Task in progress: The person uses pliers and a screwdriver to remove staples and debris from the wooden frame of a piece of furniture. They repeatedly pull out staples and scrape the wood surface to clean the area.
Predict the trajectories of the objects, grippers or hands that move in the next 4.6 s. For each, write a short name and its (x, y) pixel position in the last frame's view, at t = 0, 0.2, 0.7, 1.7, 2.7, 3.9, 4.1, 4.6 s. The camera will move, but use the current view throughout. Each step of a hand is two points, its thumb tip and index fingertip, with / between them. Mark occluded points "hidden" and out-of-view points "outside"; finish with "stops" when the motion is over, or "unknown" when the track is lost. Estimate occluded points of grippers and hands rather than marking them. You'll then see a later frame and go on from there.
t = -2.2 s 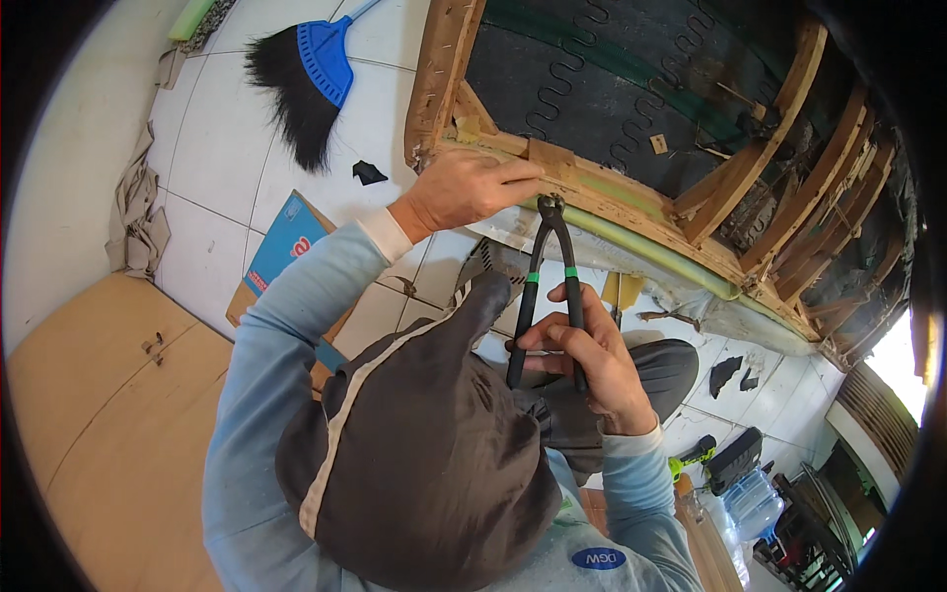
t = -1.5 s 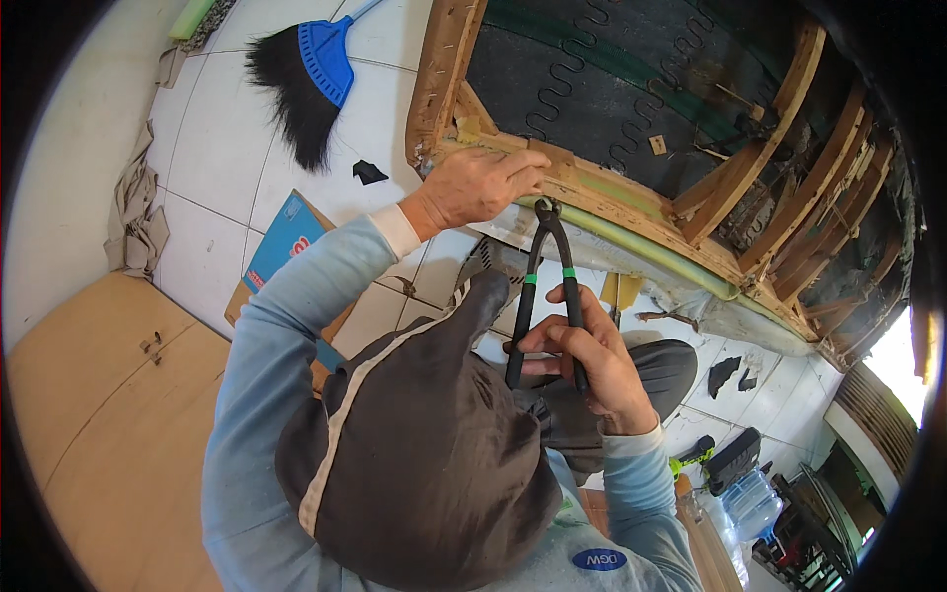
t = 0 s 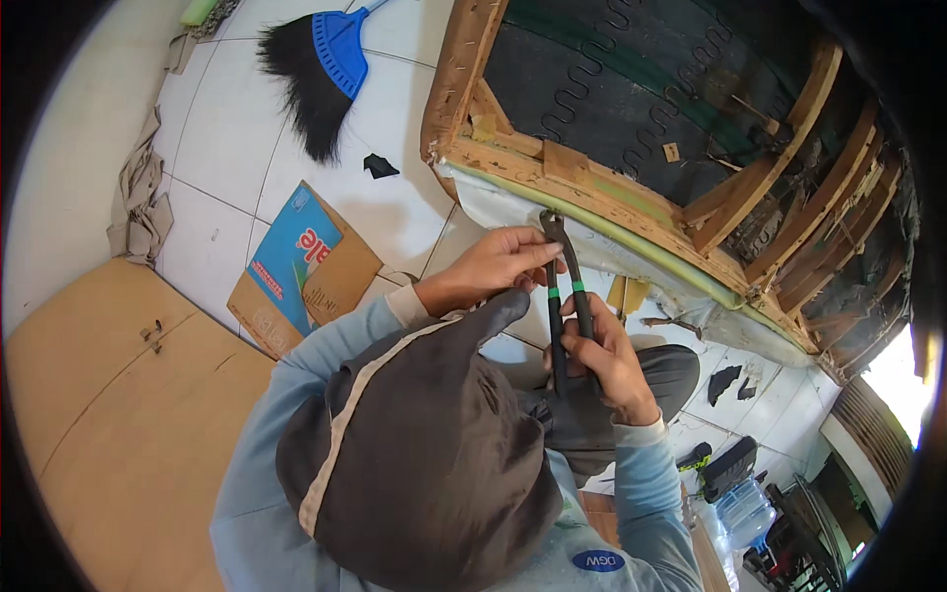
black pliers with green bands: (565, 290) (558, 272) (574, 271) (565, 259) (543, 267) (554, 258) (564, 280) (543, 242)
left hand: (552, 243)/(557, 256) (546, 228)/(557, 237) (532, 242)/(548, 241) (523, 240)/(532, 240) (520, 228)/(528, 220) (544, 225)/(555, 244) (550, 253)/(559, 262) (530, 211)/(546, 231)
right hand: (566, 330)/(560, 307) (564, 325)/(553, 292) (569, 302)/(569, 260) (571, 298)/(553, 258) (556, 325)/(536, 275) (571, 314)/(564, 249) (581, 337)/(568, 277) (568, 284)/(542, 241)

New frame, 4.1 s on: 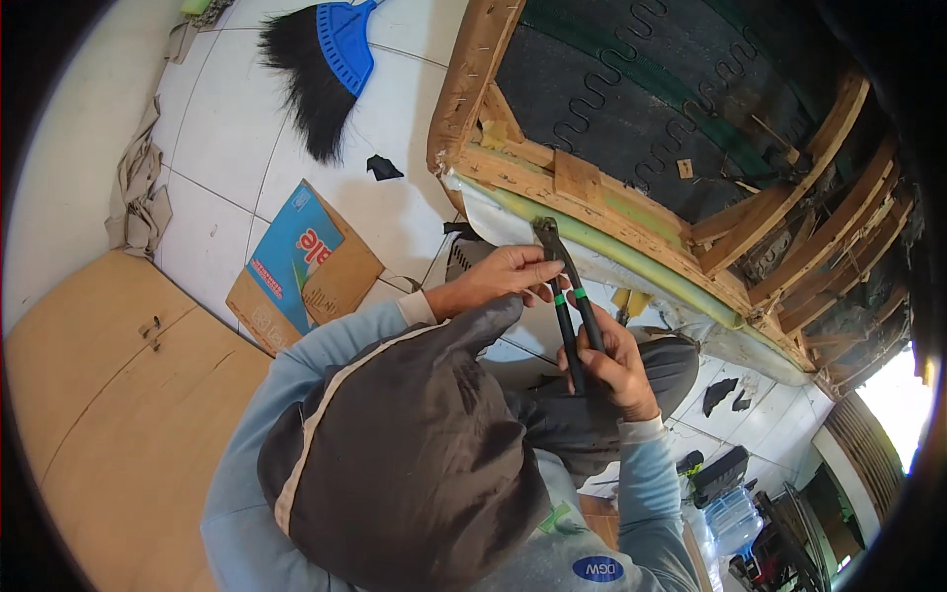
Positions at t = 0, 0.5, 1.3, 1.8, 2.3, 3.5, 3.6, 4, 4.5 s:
black pliers with green bands: (570, 296) (553, 265) (541, 257) (585, 302) (570, 298) (579, 300) (573, 301) (549, 327) (541, 294)
left hand: (557, 266)/(565, 275) (539, 225)/(554, 246) (537, 221)/(554, 244) (567, 268)/(569, 279) (521, 259)/(534, 184) (521, 220)/(532, 198) (525, 216)/(537, 203) (530, 241)/(541, 241) (497, 211)/(517, 233)
right hand: (583, 355)/(574, 292) (576, 313)/(551, 262) (548, 290)/(538, 257) (602, 365)/(590, 298) (586, 371)/(570, 327) (589, 373)/(577, 321) (585, 373)/(571, 322) (568, 396)/(552, 357) (557, 369)/(548, 345)

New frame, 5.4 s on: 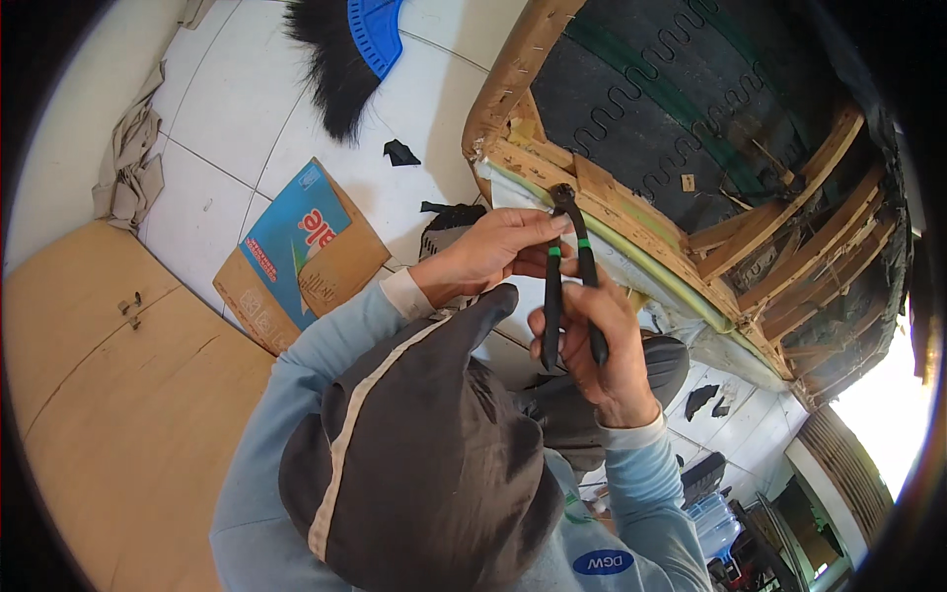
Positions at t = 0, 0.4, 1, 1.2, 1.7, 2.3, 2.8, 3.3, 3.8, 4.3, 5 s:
black pliers with green bands: (570, 255) (599, 309) (558, 259) (546, 247) (528, 225) (524, 218) (558, 263) (526, 317) stops
flat screwdriver with black handle: (627, 315) (627, 315) (627, 315) (627, 315) (627, 315) (627, 315) (627, 315) (627, 315) (546, 303) (538, 307) (538, 242)
left hand: (557, 220)/(568, 236) (547, 260)/(553, 193) (524, 232)/(534, 187) (529, 203)/(543, 213) (529, 189)/(543, 214) (526, 183)/(545, 205) (547, 205)/(554, 226) (537, 278)/(526, 267) (544, 234)/(572, 192) (513, 216)/(507, 244) (537, 222)/(538, 224)
right hand: (576, 284)/(563, 271) (587, 366)/(593, 335) (561, 304)/(549, 283) (558, 278)/(531, 256) (552, 230)/(510, 224) (533, 208)/(505, 228) (571, 301)/(552, 306) (582, 319)/(606, 317) (534, 308)/(551, 306) (532, 331)/(537, 328) (534, 257)/(526, 263)

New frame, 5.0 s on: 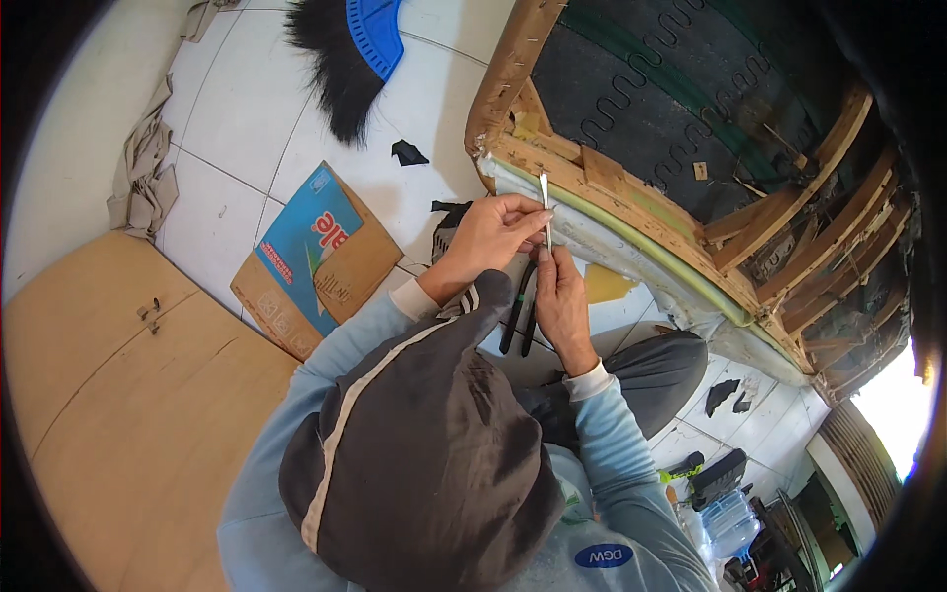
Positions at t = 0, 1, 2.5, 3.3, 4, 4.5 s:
black pliers with green bands: (522, 303) (522, 303) (550, 316) (536, 236) (531, 228) (585, 275)
flat screwdriver with black handle: (547, 237) (542, 224) (609, 281) stops
left hand: (547, 216)/(549, 219) (542, 207)/(540, 212) (535, 173)/(535, 169) (549, 202)/(567, 215) (553, 199)/(569, 214) (579, 237)/(584, 243)
right hand: (546, 252)/(539, 258) (532, 239)/(527, 247) (539, 336)/(553, 312) (577, 246)/(551, 247) (584, 249)/(550, 244) (609, 328)/(596, 295)

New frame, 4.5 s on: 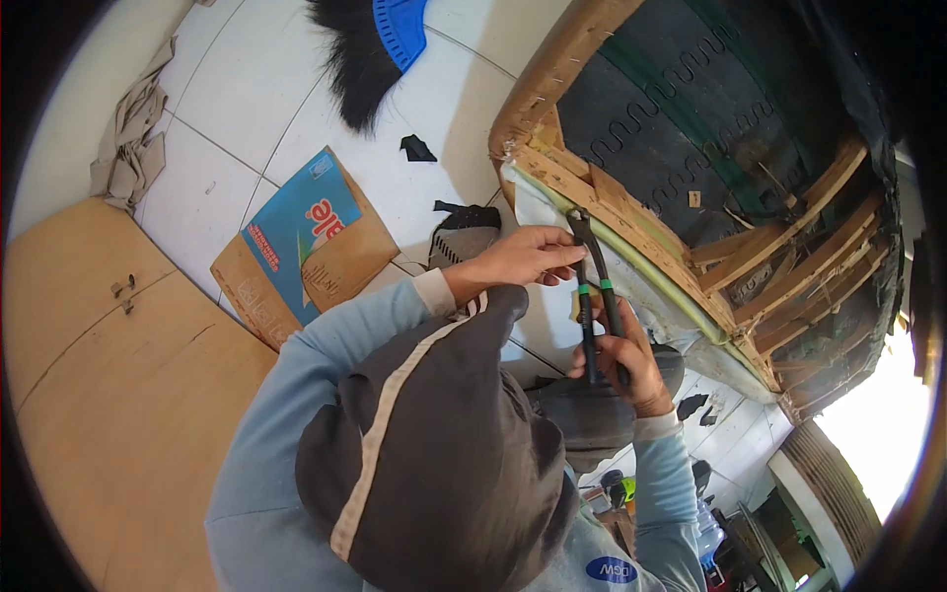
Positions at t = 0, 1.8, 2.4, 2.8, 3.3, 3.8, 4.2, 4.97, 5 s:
black pliers with green bands: (595, 289) (573, 314) (541, 302) (526, 312) (539, 322) (544, 255) (541, 236) (573, 263) (574, 266)
left hand: (576, 251)/(580, 257) (548, 253)/(550, 195) (512, 244)/(525, 172) (497, 232)/(493, 173) (505, 220)/(505, 165) (527, 203)/(520, 167) (529, 190)/(517, 171) (537, 219)/(509, 164) (534, 224)/(508, 165)
right hand: (604, 339)/(591, 308) (577, 366)/(578, 351) (558, 331)/(568, 314) (579, 313)/(597, 287) (545, 362)/(549, 348) (558, 310)/(525, 279) (566, 270)/(522, 254) (576, 316)/(561, 277) (575, 319)/(562, 279)

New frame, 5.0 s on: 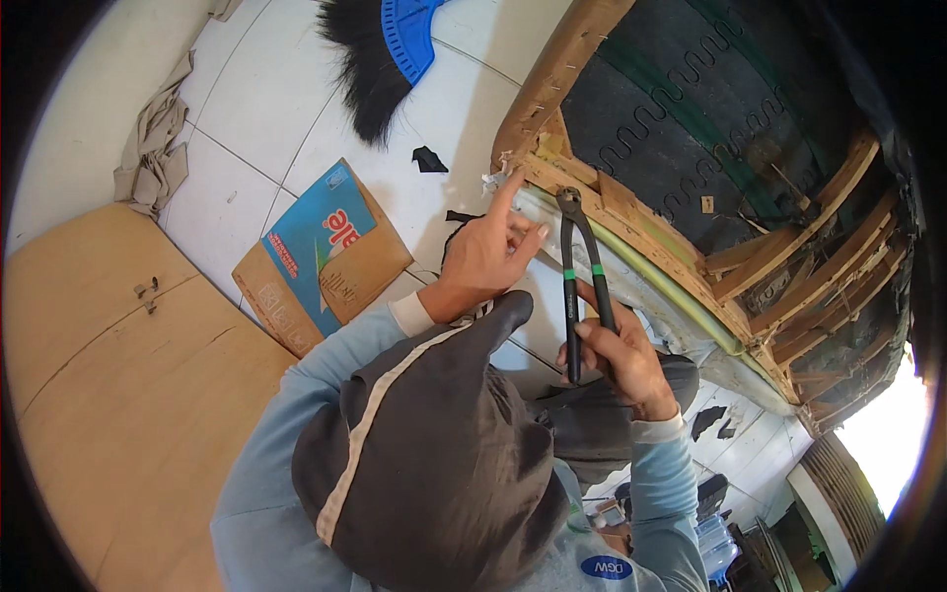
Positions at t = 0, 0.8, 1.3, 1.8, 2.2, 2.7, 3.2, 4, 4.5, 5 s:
black pliers with green bands: (583, 274) (552, 261) (628, 303) (572, 274) (548, 258) (519, 225) (528, 223) (557, 256) (576, 238) (556, 239)
left hand: (543, 232)/(517, 173) (516, 223)/(525, 164) (547, 250)/(561, 182) (518, 183)/(488, 145) (504, 131)/(490, 130) (487, 152)/(495, 148) (482, 157)/(494, 151) (512, 162)/(496, 148) (490, 156)/(497, 147) (483, 159)/(496, 151)
right hand: (581, 327)/(572, 286) (559, 326)/(549, 271) (597, 346)/(623, 292) (566, 318)/(568, 275) (552, 310)/(549, 263) (527, 252)/(509, 225) (533, 273)/(526, 229) (553, 307)/(564, 257) (566, 286)/(578, 240) (559, 292)/(556, 250)

